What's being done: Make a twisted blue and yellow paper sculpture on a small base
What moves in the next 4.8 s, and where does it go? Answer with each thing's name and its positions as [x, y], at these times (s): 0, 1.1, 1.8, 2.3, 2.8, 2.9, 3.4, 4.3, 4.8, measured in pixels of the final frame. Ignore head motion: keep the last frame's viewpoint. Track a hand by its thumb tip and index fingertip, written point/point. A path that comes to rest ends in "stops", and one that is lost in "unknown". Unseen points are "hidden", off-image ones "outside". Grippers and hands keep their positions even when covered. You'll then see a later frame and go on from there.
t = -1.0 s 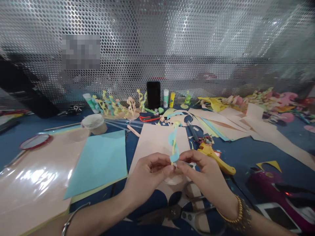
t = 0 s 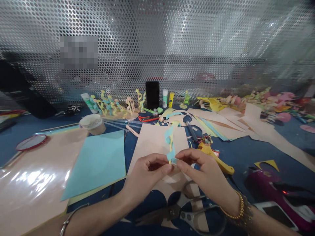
blue and yellow twisted paper sculpture: [171, 148] [167, 147] [165, 146] stops
yellow hot glue gun: [211, 154] hidden [230, 147] [211, 158] stops
left hand: [172, 165]/[172, 165] [169, 160]/[165, 158] [168, 158]/[163, 157] stops

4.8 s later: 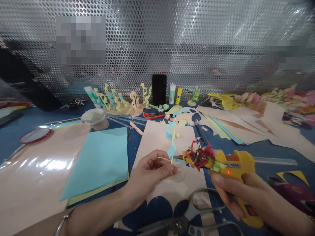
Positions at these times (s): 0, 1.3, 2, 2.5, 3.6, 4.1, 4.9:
blue and yellow twisted paper sculpture: [172, 146] [172, 146] [173, 148] [183, 159] stops
yellow hot glue gun: [232, 170] [251, 151] [219, 154] [228, 160] stops
left hand: [175, 165]/[169, 162] [175, 165]/[170, 164] [175, 167]/[170, 162] [182, 182]/[178, 175] [184, 178]/[180, 173] [183, 178]/[179, 175] [185, 178]/[179, 176]
right hand: [208, 175]/[228, 204] [233, 158]/[227, 153] [223, 161]/[231, 161] [193, 178]/[186, 166] [190, 176]/[185, 175] [190, 177]/[186, 173] [188, 179]/[184, 176]

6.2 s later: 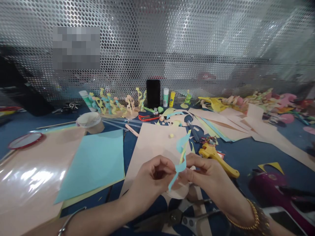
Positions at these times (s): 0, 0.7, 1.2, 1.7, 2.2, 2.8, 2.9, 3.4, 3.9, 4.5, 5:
blue and yellow twisted paper sculpture: [182, 160] [184, 157] [185, 156] [184, 155] [182, 155] [182, 153] [182, 153] [179, 155] [177, 156] stops
left hand: [180, 176]/[174, 171] [172, 165]/[173, 169] [175, 166]/[173, 172] [174, 165]/[175, 170] [176, 170]/[178, 171] [169, 168]/[171, 167] [166, 166]/[171, 163] [177, 173]/[176, 154] [178, 171]/[181, 166] [178, 170]/[181, 170] [179, 172]/[178, 173]
right hand: [180, 172]/[180, 175] [181, 166]/[181, 168] [183, 161]/[179, 168] [179, 170]/[179, 166] [179, 171]/[179, 168] [180, 169]/[181, 167] [179, 170]/[180, 167] [178, 172]/[177, 162] [177, 174]/[183, 167] [176, 178]/[183, 170] [181, 166]/[176, 168]

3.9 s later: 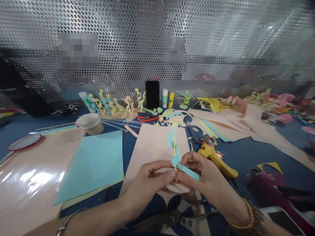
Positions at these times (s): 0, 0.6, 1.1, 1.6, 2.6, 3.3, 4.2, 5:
left hand: [176, 171]/[180, 166] [176, 171]/[180, 170] [177, 173]/[177, 173] [177, 174]/[172, 173] [172, 170]/[166, 169] [175, 173]/[168, 169] [175, 174]/[170, 171] [173, 173]/[169, 168]
right hand: [175, 174]/[182, 168] [174, 179]/[181, 170] [179, 166]/[175, 168] [178, 169]/[179, 179] unknown

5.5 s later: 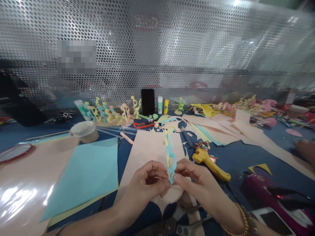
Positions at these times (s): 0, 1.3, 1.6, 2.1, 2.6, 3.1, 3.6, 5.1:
blue and yellow twisted paper sculpture: [170, 164] [170, 163] [172, 164] [173, 165] [172, 162] [171, 163] [169, 162] [159, 155]
yellow hot glue gun: [207, 159] [207, 159] [207, 159] [207, 159] [207, 159] [207, 159] [207, 159] [225, 170]
left hand: [171, 181]/[166, 174] [170, 180]/[167, 180] [170, 179]/[169, 179] [175, 187]/[168, 181] [169, 178]/[171, 179] [171, 180]/[171, 182] [172, 182]/[168, 186] [162, 170]/[161, 172]
right hand: [174, 176]/[170, 175] [172, 181]/[170, 180] [171, 181]/[172, 181] [173, 182]/[172, 181] [172, 177]/[172, 177] [173, 181]/[174, 178] [175, 179]/[175, 176] [207, 177]/[211, 192]

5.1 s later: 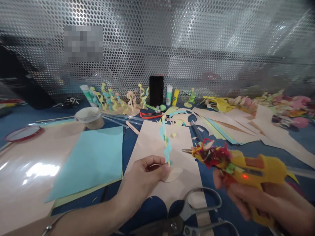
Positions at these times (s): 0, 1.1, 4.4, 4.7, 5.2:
blue and yellow twisted paper sculpture: [167, 148] [168, 149] [171, 153] [177, 161] [179, 163]
yellow hot glue gun: [250, 174] [227, 177] hidden [218, 156] [218, 156]
left hand: [170, 165]/[167, 166] [169, 166]/[168, 168] [174, 173]/[170, 171] [179, 184]/[174, 183] [181, 185]/[175, 184]
right hand: [227, 180]/[228, 197] [202, 185]/[234, 220] unknown

